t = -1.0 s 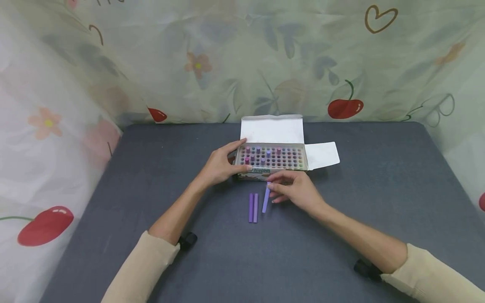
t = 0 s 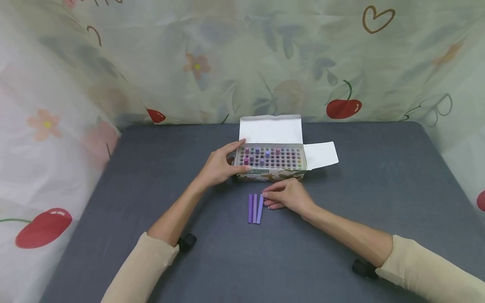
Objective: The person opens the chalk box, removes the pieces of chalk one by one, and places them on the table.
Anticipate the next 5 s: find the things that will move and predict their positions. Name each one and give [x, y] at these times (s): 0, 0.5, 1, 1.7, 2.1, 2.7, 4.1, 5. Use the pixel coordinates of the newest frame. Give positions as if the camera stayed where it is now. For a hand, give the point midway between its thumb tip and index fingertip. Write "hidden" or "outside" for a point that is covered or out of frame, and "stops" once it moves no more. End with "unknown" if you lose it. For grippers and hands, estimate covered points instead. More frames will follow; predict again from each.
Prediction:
right hand: [262, 192] [262, 191] [261, 183] [274, 157] [279, 150] [277, 150] [275, 145] [284, 138]

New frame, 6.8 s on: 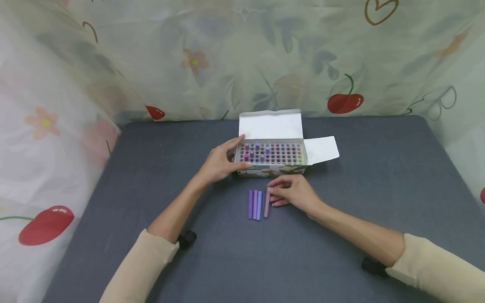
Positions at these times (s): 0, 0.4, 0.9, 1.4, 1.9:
right hand: [268, 187] [266, 190] [266, 189] [263, 187] [267, 169]

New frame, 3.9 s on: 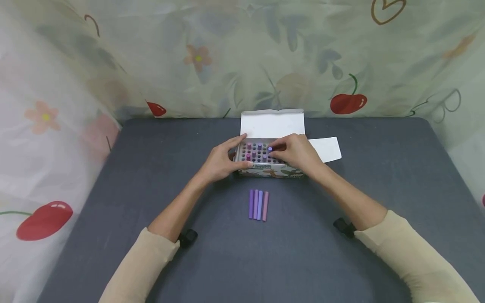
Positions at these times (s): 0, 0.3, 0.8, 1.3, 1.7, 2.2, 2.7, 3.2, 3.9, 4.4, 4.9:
periwinkle chalk stick: [270, 150] [271, 148] [272, 145] [274, 143] [277, 140] [281, 158] [282, 178] [276, 193] [271, 204] stops
right hand: [268, 152] [268, 151] [270, 144] [274, 138] [277, 134] [281, 146] [280, 166] [274, 181] [272, 188] stops

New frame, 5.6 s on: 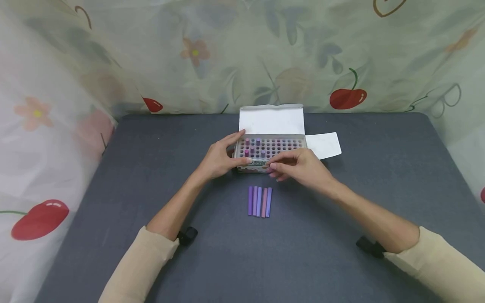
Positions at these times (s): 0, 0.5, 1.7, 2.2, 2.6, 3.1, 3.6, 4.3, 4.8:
lavender chalk stick: [263, 153] [263, 153] [263, 153] [263, 153] [263, 154] [263, 152] [263, 150] [270, 146] [277, 158]
right hand: [269, 166] [267, 154] [263, 151] [261, 153] [261, 155] [261, 152] [262, 149] [271, 138] [277, 146]

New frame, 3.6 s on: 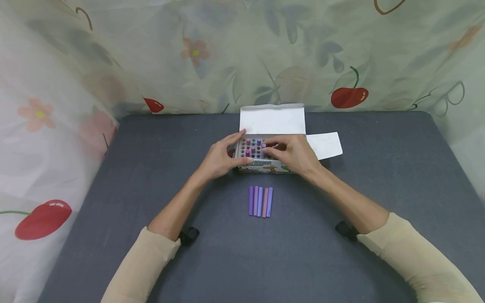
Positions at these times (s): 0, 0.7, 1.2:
lavender chalk stick: [264, 150] [270, 145] [278, 157]
right hand: [263, 149] [272, 138] [278, 146]

